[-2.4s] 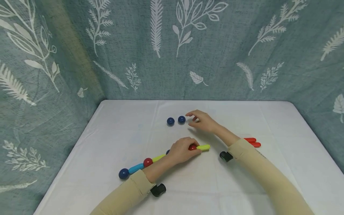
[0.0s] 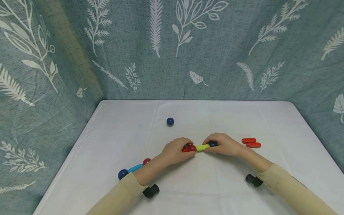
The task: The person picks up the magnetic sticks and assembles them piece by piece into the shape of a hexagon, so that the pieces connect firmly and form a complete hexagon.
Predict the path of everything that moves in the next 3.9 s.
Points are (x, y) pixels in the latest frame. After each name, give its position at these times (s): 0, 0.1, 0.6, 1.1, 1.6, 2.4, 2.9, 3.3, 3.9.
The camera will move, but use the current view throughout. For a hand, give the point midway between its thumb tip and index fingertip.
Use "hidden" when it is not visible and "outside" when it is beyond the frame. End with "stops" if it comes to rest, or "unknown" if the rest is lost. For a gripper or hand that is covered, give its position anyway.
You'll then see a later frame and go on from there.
magnetic stick-and-ball chain: (169, 154) (169, 154) (175, 149) (176, 138) (176, 133) (173, 136) (171, 139) (170, 142) (169, 149)
dark blue magnetic ball: (212, 144) (213, 143) (216, 138) (217, 132) (217, 130) (213, 129) (210, 129) (207, 129) (202, 129)
left hand: (187, 148) (181, 148) (149, 158) (155, 148) (162, 158) (175, 179) (185, 179) (193, 177) (202, 177)
right hand: (196, 147) (197, 146) (200, 140) (201, 133) (200, 131) (197, 131) (195, 130) (192, 130) (187, 131)

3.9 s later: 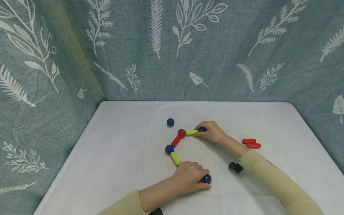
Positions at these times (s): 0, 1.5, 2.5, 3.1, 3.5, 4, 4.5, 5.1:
magnetic stick-and-ball chain: (169, 149) (170, 156) (168, 159) (167, 162) (167, 166) (166, 169) (163, 175) (162, 178)
dark blue magnetic ball: (202, 130) (199, 134) (196, 135) (194, 135) (192, 136) (188, 136) (184, 138) (180, 138)
red magnetic stick: (249, 141) (249, 141) (221, 136) (204, 135) (202, 136) (199, 136) (195, 137) (191, 139)
left hand: (202, 178) (192, 132) (189, 132) (187, 133) (185, 134) (187, 135) (183, 138) (181, 139)
right hand: (187, 132) (226, 133) (212, 135) (196, 135) (196, 135) (194, 136) (188, 137) (174, 123)

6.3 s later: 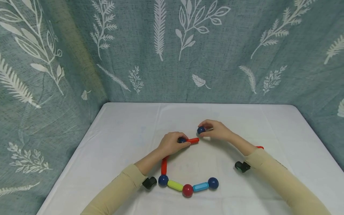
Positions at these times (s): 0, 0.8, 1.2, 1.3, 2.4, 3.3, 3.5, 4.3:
magnetic stick-and-ball chain: (163, 180) (164, 180) (164, 180) (164, 180) (164, 180) (166, 178) (165, 178) (166, 173)
dark blue magnetic ball: (201, 131) (203, 138) (203, 138) (204, 139) (204, 139) (205, 137) stops
red magnetic stick: (260, 148) (260, 148) (260, 148) (260, 148) (254, 147) (215, 138) (215, 137) (214, 135)
left hand: (182, 141) (183, 141) (189, 138) (190, 139) (194, 139) (195, 137) (196, 137) (205, 180)
right hand: (192, 130) (195, 136) (196, 137) (196, 137) (240, 147) (205, 138) (204, 138) (199, 136)

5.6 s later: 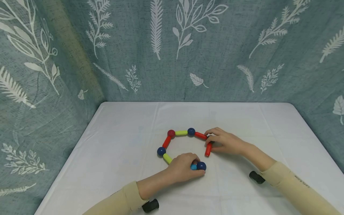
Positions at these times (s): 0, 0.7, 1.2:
left hand: (195, 166) (195, 163) (162, 140)

